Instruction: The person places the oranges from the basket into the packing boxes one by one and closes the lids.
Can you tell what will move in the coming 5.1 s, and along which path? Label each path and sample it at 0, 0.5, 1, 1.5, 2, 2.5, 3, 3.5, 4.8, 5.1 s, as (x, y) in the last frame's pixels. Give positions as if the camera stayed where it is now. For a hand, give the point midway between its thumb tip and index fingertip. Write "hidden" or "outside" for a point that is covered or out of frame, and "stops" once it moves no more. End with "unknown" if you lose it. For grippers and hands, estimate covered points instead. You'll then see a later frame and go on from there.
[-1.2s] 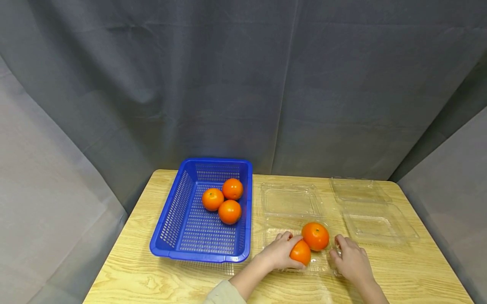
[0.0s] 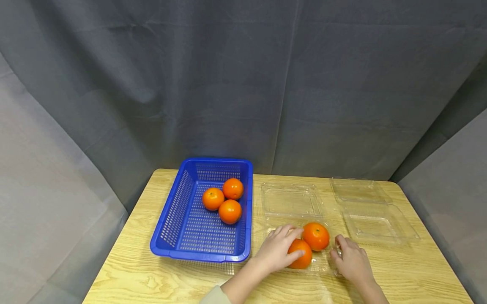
left hand: (309, 237) (290, 220) (267, 208) (253, 202) (249, 206) stops

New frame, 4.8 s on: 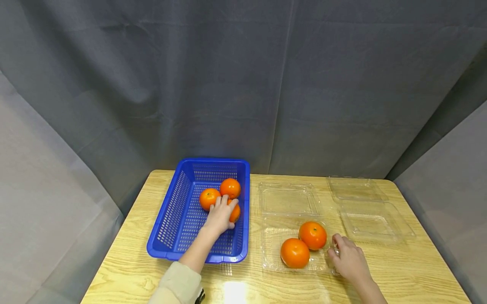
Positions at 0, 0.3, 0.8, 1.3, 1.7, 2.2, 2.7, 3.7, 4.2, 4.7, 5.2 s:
orange: (230, 211) (230, 209) (236, 201) (255, 202) (266, 210) (275, 221) (278, 226) (277, 232) stops
left hand: (244, 211) (244, 208) (248, 201) (265, 202) (277, 210) (286, 220) (289, 225) (289, 231) (289, 229) (287, 230) (271, 233)

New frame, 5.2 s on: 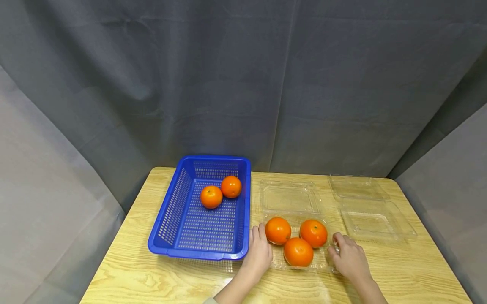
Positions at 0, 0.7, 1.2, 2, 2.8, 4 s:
clear plastic clamshell box: (294, 227) (294, 227) (294, 227) (294, 227) (296, 226) (300, 240)
right hand: (335, 241) (338, 229) (330, 198) (320, 203) (335, 177) (346, 245)

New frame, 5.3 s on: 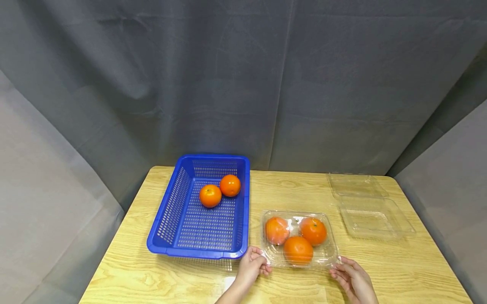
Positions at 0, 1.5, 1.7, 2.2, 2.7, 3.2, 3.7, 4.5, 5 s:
orange: (298, 251) (298, 251) (298, 251) (298, 248) (296, 237) (293, 222) (290, 208) (287, 197) (285, 192)
orange: (277, 231) (277, 231) (277, 231) (277, 228) (275, 218) (273, 205) (272, 194) (270, 183) (269, 178)
clear plastic clamshell box: (299, 239) (298, 239) (298, 239) (298, 237) (295, 226) (292, 211) (289, 199) (286, 188) (284, 183)
left hand: (271, 253) (279, 248) (286, 251) (290, 248) (289, 237) (287, 220) (285, 206) (282, 193) (281, 191)
right hand: (342, 257) (340, 252) (334, 254) (327, 253) (323, 240) (318, 222) (314, 209) (309, 196) (307, 191)

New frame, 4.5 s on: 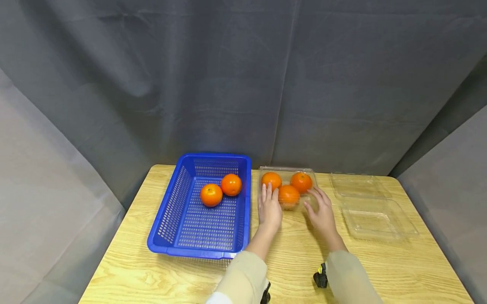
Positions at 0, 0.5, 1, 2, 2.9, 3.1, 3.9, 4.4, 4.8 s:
clear plastic clamshell box: (370, 206) (370, 206) (370, 206) (370, 206) (370, 206) (370, 206) (369, 209) (364, 212) (361, 217)
left hand: (283, 193) (283, 191) (283, 190) (314, 209) (348, 222) (351, 222) (358, 229) (348, 226) (343, 232)
right hand: (311, 196) (309, 191) (309, 189) (351, 204) (414, 214) (418, 216) (415, 231) (410, 235) (406, 240)

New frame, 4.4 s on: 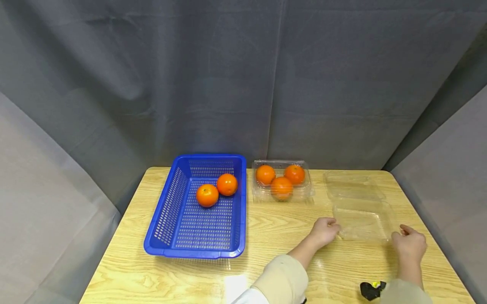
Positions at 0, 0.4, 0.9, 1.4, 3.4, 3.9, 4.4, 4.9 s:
clear plastic clamshell box: (358, 207) (355, 211) (354, 217) (351, 223) (330, 244) (311, 244) (297, 242) (290, 240)
left hand: (343, 221) (338, 227) (337, 234) (332, 240) (316, 268) (298, 267) (280, 266) (270, 264)
right hand: (403, 228) (400, 232) (398, 239) unknown

